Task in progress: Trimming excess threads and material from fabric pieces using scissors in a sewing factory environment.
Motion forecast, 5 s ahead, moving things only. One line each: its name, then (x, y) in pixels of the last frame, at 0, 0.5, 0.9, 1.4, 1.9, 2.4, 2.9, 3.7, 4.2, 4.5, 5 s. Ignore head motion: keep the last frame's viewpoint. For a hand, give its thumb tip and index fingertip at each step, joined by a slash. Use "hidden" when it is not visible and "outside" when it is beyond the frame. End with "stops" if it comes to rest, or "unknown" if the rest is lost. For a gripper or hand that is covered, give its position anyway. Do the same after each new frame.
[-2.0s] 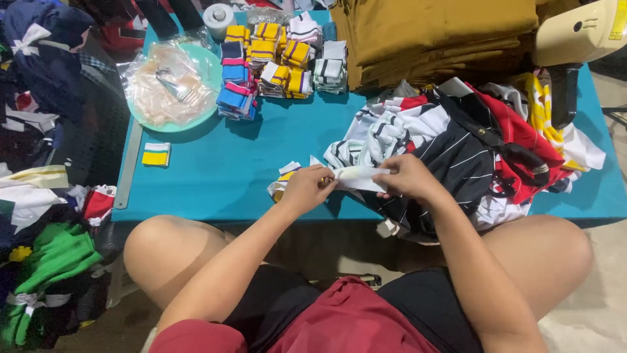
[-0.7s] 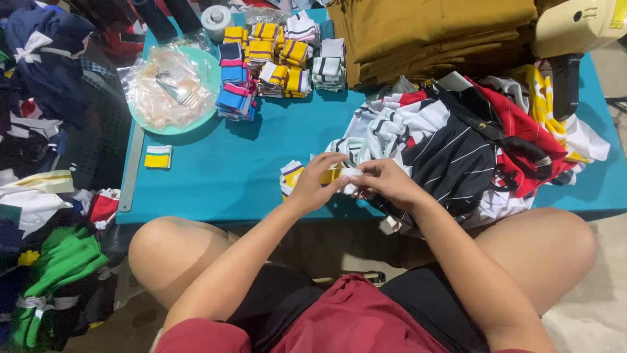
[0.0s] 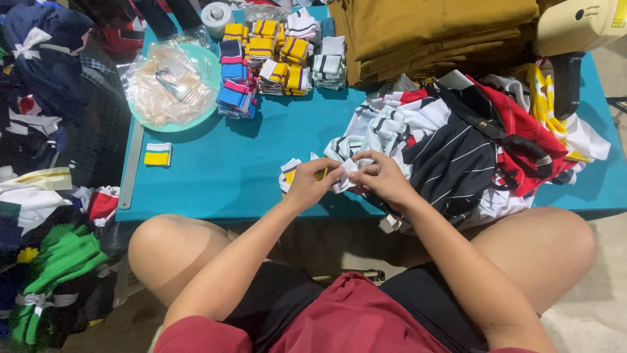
yellow and white fabric strip with purple stripe: (323, 176) (335, 174) (333, 170) (337, 162) (351, 146) (371, 153) (354, 144) (338, 149) (336, 146) (337, 150) (341, 140)
left hand: (343, 170)/(345, 165) (342, 184)/(339, 169) (302, 170)/(296, 183) (305, 161)/(293, 159) (302, 140)/(306, 143) (280, 187)/(279, 192) (256, 159)/(245, 168) (251, 150)/(248, 147) (248, 143)/(238, 132) (255, 151)/(255, 150) (252, 134)/(246, 132)
right hand: (347, 176)/(351, 161) (366, 162)/(367, 162) (401, 144)/(402, 143) (406, 146)/(408, 146) (425, 128)/(426, 134) (477, 112)/(477, 113) (470, 117)/(471, 124) (433, 131)/(437, 132) (431, 135)/(436, 133) (435, 134)/(433, 133) (448, 130)/(446, 121)

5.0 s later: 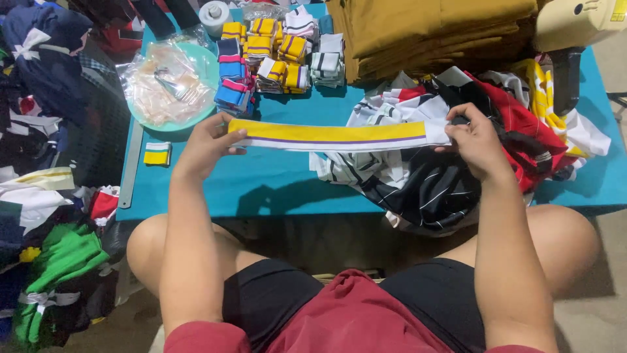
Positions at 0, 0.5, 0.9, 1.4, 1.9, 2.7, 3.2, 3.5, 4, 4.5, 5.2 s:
yellow and white fabric strip with purple stripe: (338, 137) (341, 142) (339, 140) (294, 149) (298, 155) (324, 158) stops
left hand: (249, 131)/(243, 130) (250, 136)/(247, 142) (242, 144)/(240, 131) (203, 126)/(199, 116) (228, 129)/(219, 114) (368, 161)/(371, 147) (373, 169)/(376, 161) (368, 168)/(375, 164) (373, 166)/(376, 160) (372, 163)/(376, 156) (373, 161)/(374, 153)
right hand: (446, 127)/(444, 117) (437, 132)/(437, 128) (441, 130)/(448, 123) (390, 153)/(389, 151) (382, 155)/(384, 148) (379, 160)/(379, 152) (376, 161)/(373, 159) (374, 159)/(371, 159) (379, 152)/(381, 152) (377, 154)/(377, 153) (382, 151)/(380, 146)

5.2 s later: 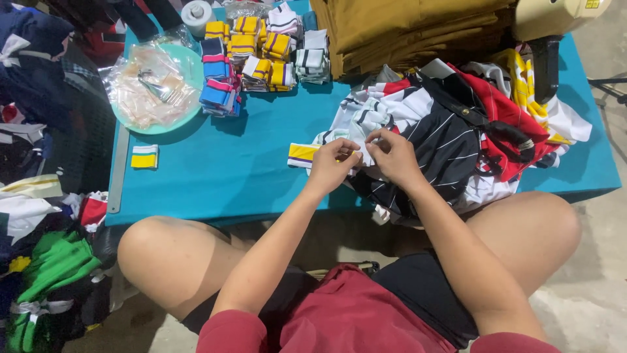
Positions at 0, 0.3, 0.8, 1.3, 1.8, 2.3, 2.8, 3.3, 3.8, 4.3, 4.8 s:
yellow and white fabric strip with purple stripe: (312, 155) (312, 155) (320, 155) (317, 149) (293, 161) (302, 160) (296, 160) (298, 160) (316, 160) (342, 161) (335, 149)
left hand: (359, 155)/(360, 147) (360, 156)/(360, 151) (246, 126)/(250, 113) (239, 138)/(239, 125) (232, 114)/(231, 104) (343, 169)/(340, 157) (338, 162)/(334, 149) (341, 164)/(339, 150) (333, 165)/(338, 142) (334, 168)/(335, 162) (296, 152)/(293, 149)
right hand: (368, 145)/(365, 140) (363, 149)/(361, 143) (415, 145)/(413, 135) (400, 132)/(399, 126) (362, 153)/(362, 147) (353, 157)/(352, 153) (346, 160)/(344, 157) (346, 157)/(347, 153) (348, 161)/(350, 153) (362, 153)/(362, 148) (380, 142)/(375, 138)

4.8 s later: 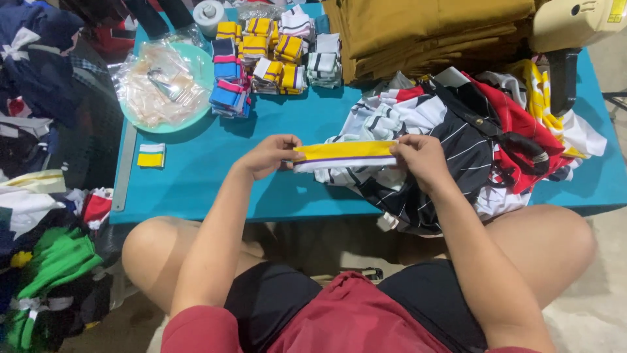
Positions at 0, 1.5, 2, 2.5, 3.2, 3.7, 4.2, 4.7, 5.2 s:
yellow and white fabric strip with purple stripe: (345, 155) (316, 167) (316, 167) (328, 177) (336, 166) (333, 166) (335, 169) (342, 172) (340, 170)
left hand: (306, 156)/(303, 153) (329, 173)/(325, 163) (326, 169)/(325, 152) (311, 174)/(329, 153) (319, 163)/(320, 162) (325, 161)/(320, 161) (340, 172)/(335, 170) (334, 164)/(335, 166) (333, 166)/(333, 165)
right hand: (392, 150)/(386, 145) (329, 170)/(329, 167) (329, 165)/(328, 166) (329, 175)/(332, 171) (353, 163)/(354, 159) (339, 164)/(343, 162) (336, 162)/(336, 164) (344, 163)/(345, 160) (342, 170)/(344, 160)

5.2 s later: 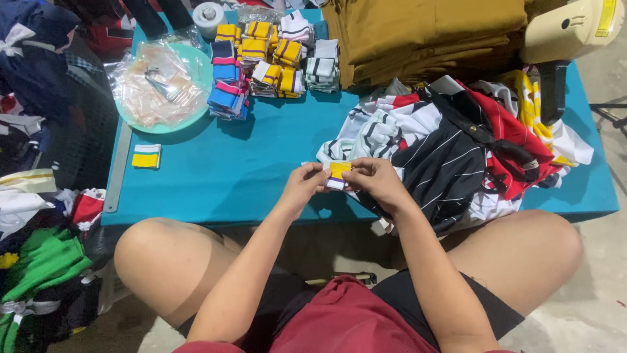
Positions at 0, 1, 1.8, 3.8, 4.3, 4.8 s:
yellow and white fabric strip with purple stripe: (339, 175) (335, 172) (297, 93) (292, 80) stops
left hand: (332, 170)/(331, 170) (322, 168)/(320, 167) (320, 192)/(316, 184) unknown
right hand: (341, 175)/(343, 165) (338, 169)/(340, 163) (302, 90)/(296, 85) unknown

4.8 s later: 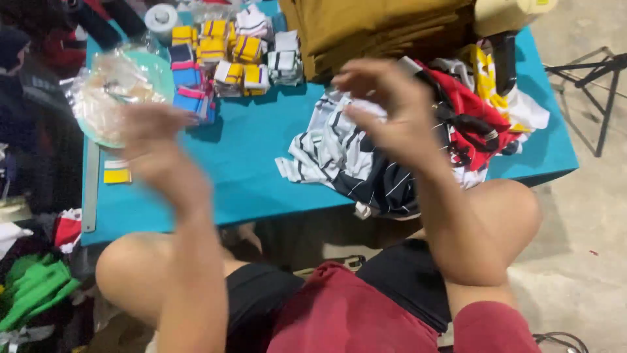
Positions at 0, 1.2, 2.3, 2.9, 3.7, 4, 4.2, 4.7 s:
white fabric with dark stripes: (325, 149) (360, 130) (418, 103) (383, 113) (385, 85) stops
yellow and white patterned fabric: (493, 90) (493, 90) (493, 90) (493, 90) (495, 85) (491, 37) (460, 46) (317, 119)
left hand: (147, 160)/(165, 119) (360, 130)/(368, 108) (351, 140)/(342, 137) (371, 114)/(367, 96) (412, 128)/(406, 107) (424, 129)/(407, 104) (424, 129)/(409, 100) (363, 140)/(376, 121)
right hand: (347, 110)/(350, 73) (390, 124)/(390, 107) (490, 77)/(497, 71) (390, 124)/(389, 106) (480, 84)/(482, 76) (514, 48)/(515, 40) (473, 77)/(459, 54) (330, 124)/(336, 119)

